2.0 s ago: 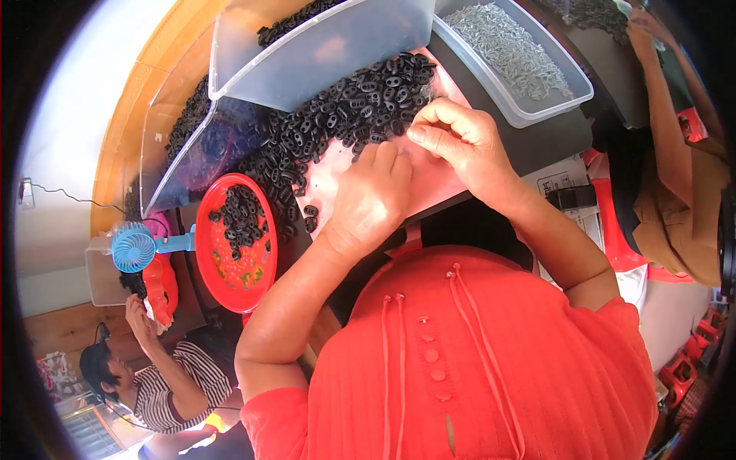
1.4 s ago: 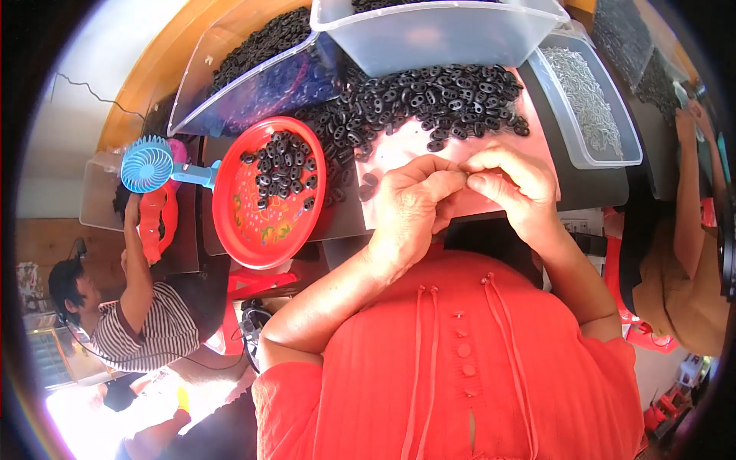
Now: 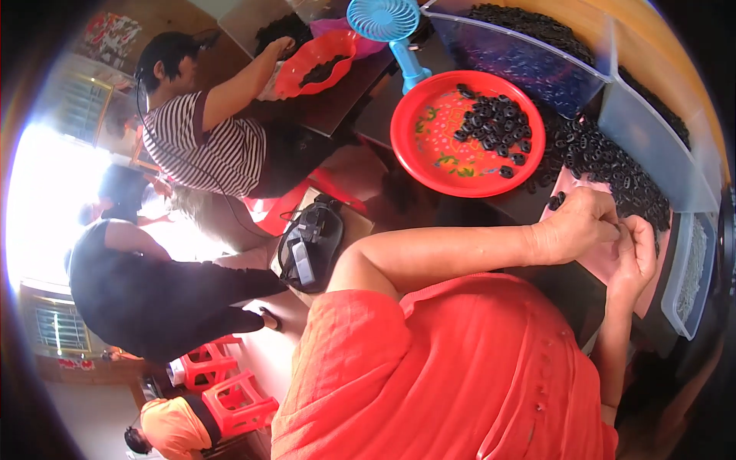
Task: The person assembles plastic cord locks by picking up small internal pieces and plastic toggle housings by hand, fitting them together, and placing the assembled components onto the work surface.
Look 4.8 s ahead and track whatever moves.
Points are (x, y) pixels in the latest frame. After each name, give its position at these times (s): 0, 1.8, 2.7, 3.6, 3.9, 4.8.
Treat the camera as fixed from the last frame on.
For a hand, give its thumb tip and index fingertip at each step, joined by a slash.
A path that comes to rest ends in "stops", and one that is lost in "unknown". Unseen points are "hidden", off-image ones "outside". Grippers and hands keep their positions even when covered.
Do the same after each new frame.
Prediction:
left hand: (612, 235)/(607, 229) (586, 217)/(585, 221) (585, 227)/(584, 229) stops
right hand: (623, 227)/(623, 223) (598, 227)/(605, 229) (597, 235)/(603, 235) (598, 235)/(604, 234) (596, 232)/(602, 234) (597, 239)/(602, 238)

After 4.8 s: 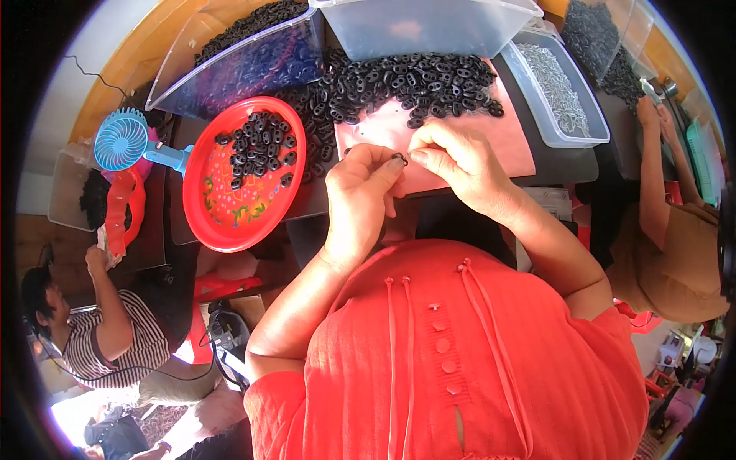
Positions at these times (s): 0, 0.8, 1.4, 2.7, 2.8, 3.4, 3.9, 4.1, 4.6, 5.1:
black oval cord lock housing: hidden (352, 154) (354, 153) (391, 137) (392, 137) (381, 143) (389, 157) (389, 162) (387, 165) (389, 170)
small black cord lock plunger: (399, 159) (398, 173) (389, 204) (380, 149) (381, 150) (382, 151) (389, 166) (389, 168) (380, 168) (389, 181)
left hand: (397, 160)/(399, 164) (395, 177)/(395, 178) (384, 207)/(384, 209) (376, 148)/(377, 152) (376, 148)/(377, 153) (376, 150)/(377, 153) (396, 173)/(383, 145) (399, 178)/(385, 149) (394, 180)/(379, 152) (394, 190)/(383, 151)
right hand: (416, 156)/(421, 150) (410, 162)/(414, 162) (367, 151)/(367, 144) (389, 127)/(383, 128) (388, 129)/(382, 129) (386, 134)/(389, 138) (392, 142)/(396, 158) (392, 143)/(396, 160) (394, 153)/(396, 167) (394, 157)/(399, 171)

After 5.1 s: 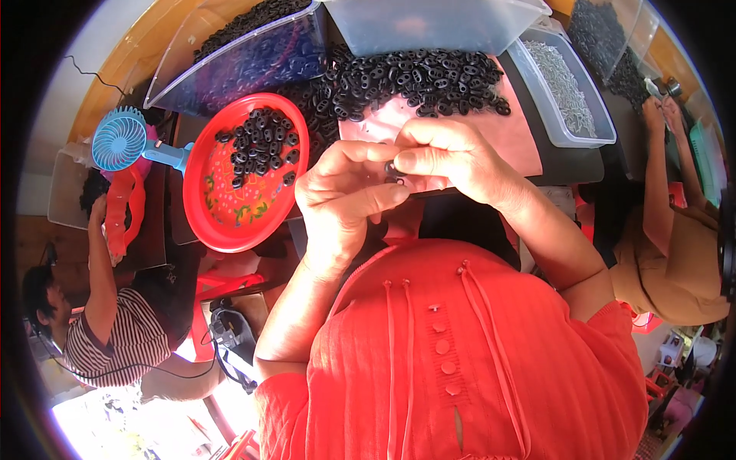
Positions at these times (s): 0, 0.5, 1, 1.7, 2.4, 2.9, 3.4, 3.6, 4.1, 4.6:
black oval cord lock housing: (394, 169) (398, 171) (399, 168) (401, 174) (412, 165) hidden hidden hidden hidden hidden
small black cord lock plunger: (394, 181) (399, 184) (400, 185) (401, 182) (394, 175) (395, 171) (397, 170) (402, 167) (399, 168) (399, 173)
left hand: (399, 190)/(388, 150) (403, 193)/(394, 151) (411, 193)/(394, 135) (416, 196)/(403, 151) (398, 181)/(390, 158) (391, 172)/(386, 161) (396, 174)/(391, 164) (397, 172)/(394, 164) (394, 171)/(394, 170) (394, 173)/(396, 175)
right hand: (399, 157)/(405, 170) (401, 159)/(409, 171) (402, 156)/(409, 166) (405, 159)/(408, 173) (417, 160)/(419, 172) (414, 148)/(418, 144) (402, 163)/(391, 139) (411, 158)/(418, 160) (409, 161)/(417, 162) (410, 166)/(417, 165)

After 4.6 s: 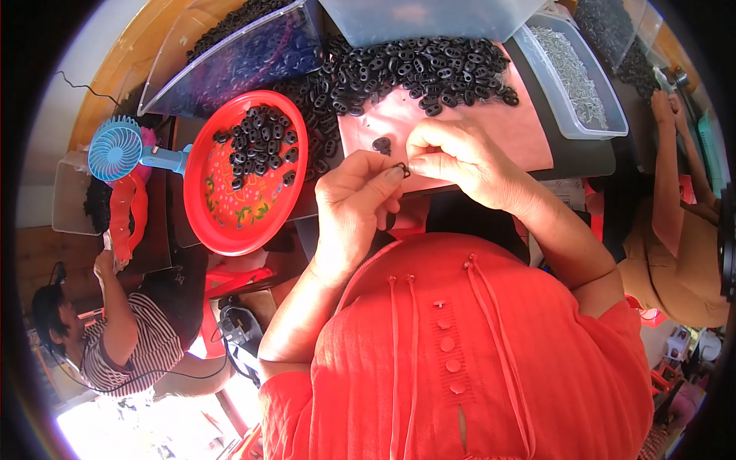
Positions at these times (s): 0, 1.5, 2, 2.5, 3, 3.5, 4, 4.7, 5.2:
black oval cord lock housing: hidden (437, 141) (399, 137) (400, 135) (398, 147) (404, 165) (407, 165) (405, 165) (412, 174)
small black cord lock plunger: (403, 169) (389, 160) (385, 153) (389, 154) (396, 156) (405, 173) (408, 174) (400, 171) hidden
left hand: (397, 169)/(400, 171) (383, 162)/(384, 163) (378, 154)/(382, 157) (381, 155)/(384, 157) (391, 160)/(391, 159) (416, 183)/(398, 147) (417, 178)/(399, 143) (421, 184)/(405, 152) (431, 195)/(419, 162)
right hand: (414, 162)/(422, 160) (437, 142)/(446, 134) (406, 133)/(402, 127) (409, 136)/(405, 125) (410, 145)/(407, 137) (414, 146)/(408, 141) (413, 153)/(416, 166) (418, 156)/(417, 171) (422, 162)/(419, 177)

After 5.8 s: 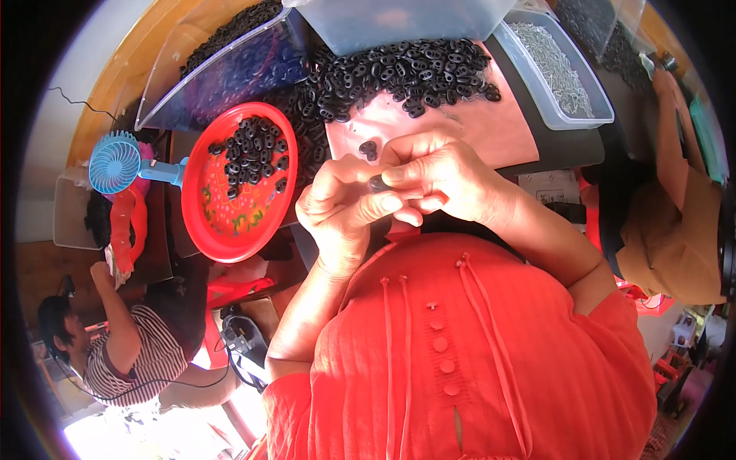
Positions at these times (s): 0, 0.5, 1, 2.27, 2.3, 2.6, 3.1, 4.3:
black oval cord lock housing: (379, 183) (263, 159) (360, 154) (387, 155) (387, 155) (392, 166) (393, 163) (397, 161)
left hand: (399, 199)/(381, 177) (269, 167)/(255, 153) (344, 157)/(350, 150) (368, 147)/(384, 156) (368, 148)/(384, 156) (374, 156)/(385, 163) stops
right hand: (387, 168)/(388, 184) (407, 138)/(416, 142) (369, 166)/(380, 150) (394, 163)/(380, 136) (395, 162)/(382, 136) (395, 176)/(395, 153) (393, 177)/(395, 151) (389, 174)/(391, 147)

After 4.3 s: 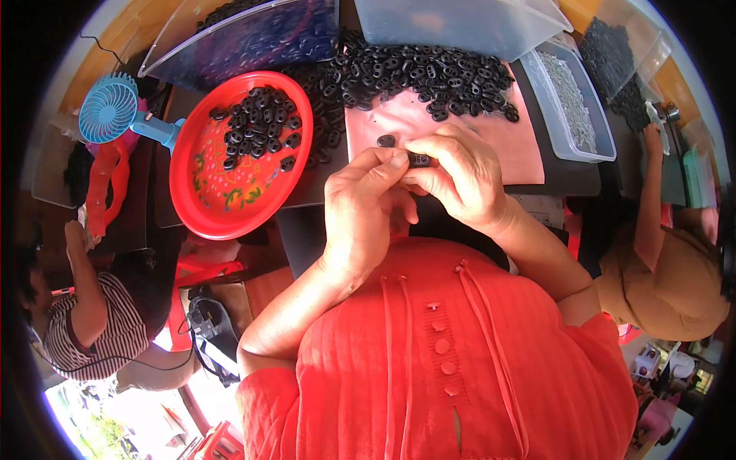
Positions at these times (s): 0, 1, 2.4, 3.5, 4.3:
left hand: (395, 153)/(409, 162) (404, 166)/(414, 163) (350, 124)/(348, 123) (385, 163)/(385, 146) (374, 156)/(378, 145)
right hand: (406, 171)/(419, 144) (411, 182)/(422, 152) (459, 132)/(467, 125) (429, 117)/(436, 111) (432, 120)/(441, 116)

